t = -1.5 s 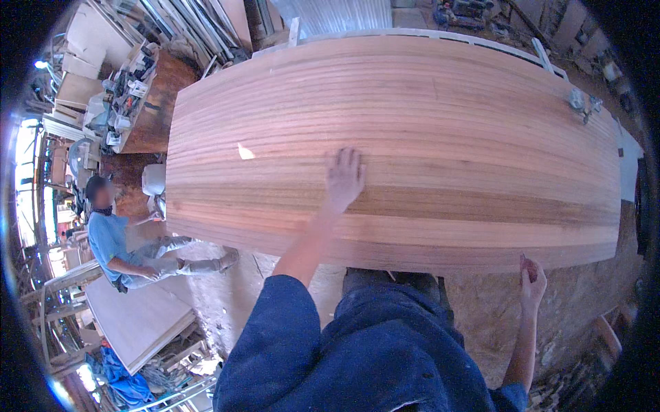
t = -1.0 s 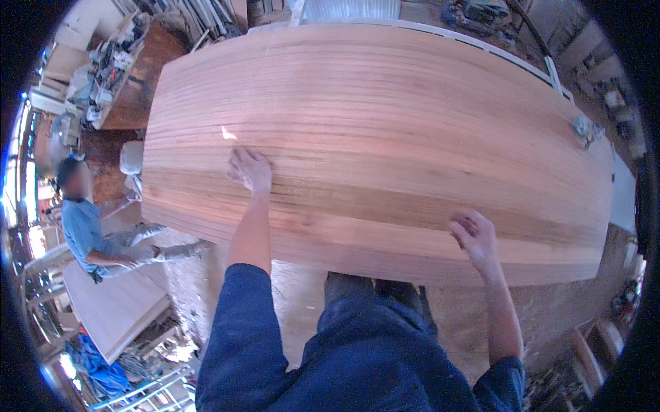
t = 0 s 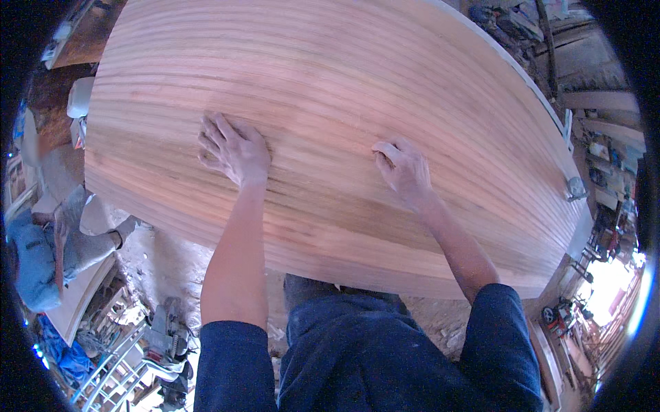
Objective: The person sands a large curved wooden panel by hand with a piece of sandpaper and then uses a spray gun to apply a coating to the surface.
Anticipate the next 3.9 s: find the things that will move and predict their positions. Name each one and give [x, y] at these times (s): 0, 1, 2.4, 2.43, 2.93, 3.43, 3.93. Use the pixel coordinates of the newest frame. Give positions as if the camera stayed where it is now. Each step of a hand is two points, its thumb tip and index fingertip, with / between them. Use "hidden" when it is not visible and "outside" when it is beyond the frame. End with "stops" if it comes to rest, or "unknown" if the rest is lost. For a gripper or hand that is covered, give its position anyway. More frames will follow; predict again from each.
small folded piece of brown sandpaper: [379, 152] [334, 131] [406, 167] [407, 165] [382, 154] [300, 118] [293, 116]
right hand: [372, 152]/[374, 147] [341, 140]/[339, 134] [403, 169]/[399, 160] [400, 167]/[397, 159] [379, 158]/[377, 151] [317, 129]/[314, 127] [306, 122]/[309, 123]

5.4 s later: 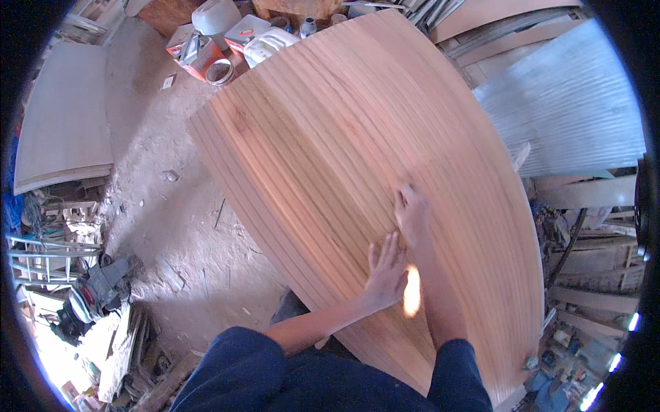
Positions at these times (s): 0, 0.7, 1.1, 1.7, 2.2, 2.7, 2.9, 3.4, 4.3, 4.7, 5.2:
small folded piece of brown sandpaper: [401, 192] [317, 95] [311, 91] [308, 54] [304, 52] [309, 68] [303, 51] [306, 63] [339, 100] [360, 135] [370, 140]
left hand: [402, 267]/[397, 241] [233, 102]/[220, 90] [234, 104]/[222, 93] [242, 99]/[229, 89] [246, 99]/[233, 89] [239, 100]/[227, 91] [245, 99]/[233, 89] unknown
right hand: [397, 192]/[395, 187] [315, 91]/[314, 86] [313, 90]/[310, 85] [306, 61]/[304, 57] [306, 58]/[304, 56] [303, 67]/[303, 64] [304, 58]/[305, 56] [300, 60]/[303, 59] [333, 99]/[334, 95] [355, 134]/[355, 131] [372, 146]/[372, 138]

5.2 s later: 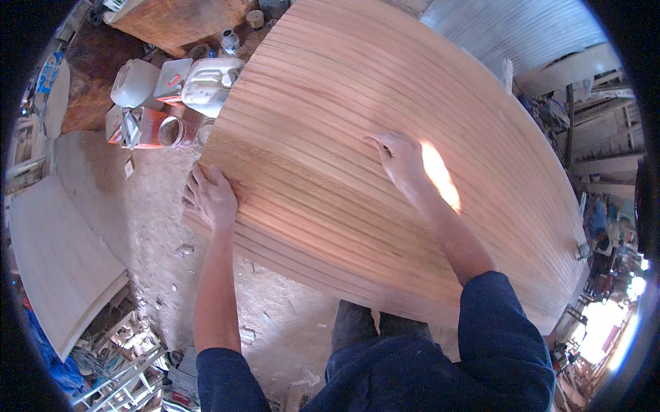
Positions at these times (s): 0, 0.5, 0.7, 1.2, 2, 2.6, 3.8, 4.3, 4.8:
small folded piece of brown sandpaper: [372, 141] [374, 154] [346, 134] [344, 132] [473, 234] [426, 336] [319, 266] [296, 225] [309, 213]
left hand: [214, 167]/[195, 163] [214, 168]/[196, 165] [216, 167]/[197, 163] [215, 168]/[196, 165] [356, 228]/[346, 205] [441, 329]/[444, 321] [320, 262]/[326, 257] [296, 215]/[300, 218] [316, 197]/[317, 200]
right hand: [378, 146]/[373, 138] [376, 157]/[367, 149] [353, 141]/[342, 131] [343, 138]/[336, 130] [468, 239]/[470, 229] [428, 338]/[436, 333] [322, 283]/[335, 258] [290, 230]/[312, 216] [321, 228]/[334, 226]

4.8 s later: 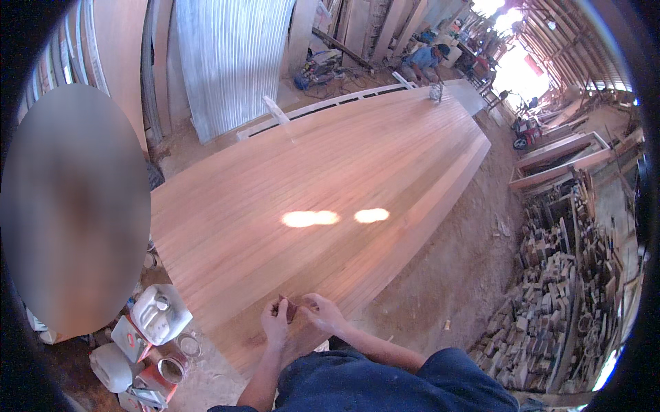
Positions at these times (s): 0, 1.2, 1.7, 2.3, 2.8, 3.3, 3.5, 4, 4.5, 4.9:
small folded piece of brown sandpaper: [289, 310] [268, 298] [273, 294] [267, 303] [220, 289] [226, 286] [230, 284] [258, 261] [314, 226] [368, 180]
left hand: [281, 301]/[284, 301] [269, 299]/[263, 293] [275, 295]/[269, 290] [270, 310]/[267, 300] [220, 290]/[218, 285] [226, 286]/[224, 284] [231, 286]/[231, 282] [258, 263]/[260, 261] [318, 222]/[318, 219] [373, 181]/[371, 180]
right hand: [302, 307]/[305, 299] [362, 227]/[383, 223] [365, 223]/[384, 220] [368, 222]/[387, 218] [368, 222]/[387, 219] [367, 222]/[387, 218] [367, 223]/[387, 219] [366, 224]/[385, 220] [362, 227]/[383, 223] [358, 228]/[379, 225]

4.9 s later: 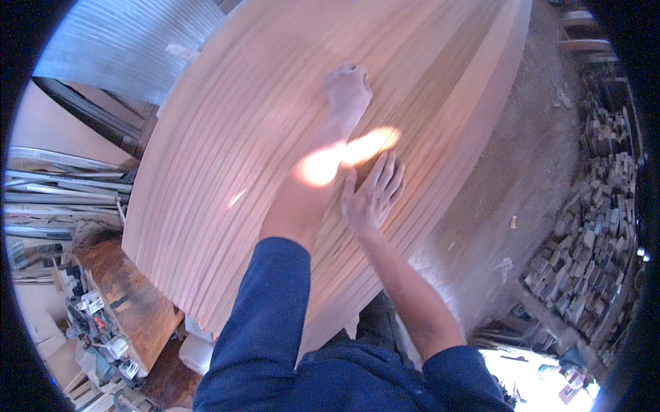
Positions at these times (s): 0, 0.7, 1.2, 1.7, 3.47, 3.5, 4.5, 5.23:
small folded piece of brown sandpaper: [364, 78] [364, 74] [318, 125] [413, 38] [404, 60] [395, 68] outside outside
left hand: [373, 78]/[369, 76] [368, 77]/[364, 74] [326, 119]/[325, 118] [418, 42]/[419, 40] [404, 57]/[405, 55] [397, 63]/[398, 62] outside outside
right hand: [360, 171]/[396, 156] [354, 175]/[377, 156] [342, 192]/[363, 160] [380, 208]/[371, 187] [510, 40]/[519, 36] [509, 40]/[518, 36] [508, 47]/[511, 40] [504, 52]/[507, 43]

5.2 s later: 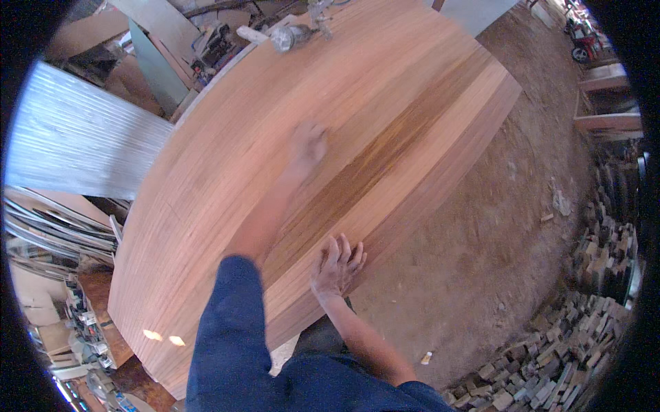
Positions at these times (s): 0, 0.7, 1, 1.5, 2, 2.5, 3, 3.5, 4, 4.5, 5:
small folded piece of brown sandpaper: [321, 134] [376, 90] [430, 47] [450, 44] [448, 40] [434, 50] [429, 54] [449, 38] [379, 97] [343, 128] [442, 40]
left hand: [337, 137]/[339, 134] [380, 92]/[382, 88] [434, 51]/[435, 50] [444, 44]/[446, 40] [450, 41]/[452, 36] [442, 51]/[443, 48] [435, 59]/[437, 52] [450, 45]/[449, 39] [383, 100]/[381, 93] [346, 125]/[346, 122] [444, 44]/[446, 42]
right hand: [334, 251]/[346, 236] [427, 182]/[434, 159] [499, 77]/[508, 71] [495, 80]/[504, 72] [490, 84]/[498, 76] [490, 80]/[497, 76] [492, 84]/[500, 78] [490, 85]/[498, 77] [497, 86]/[505, 79] [497, 84]/[504, 76] [490, 84]/[498, 75]

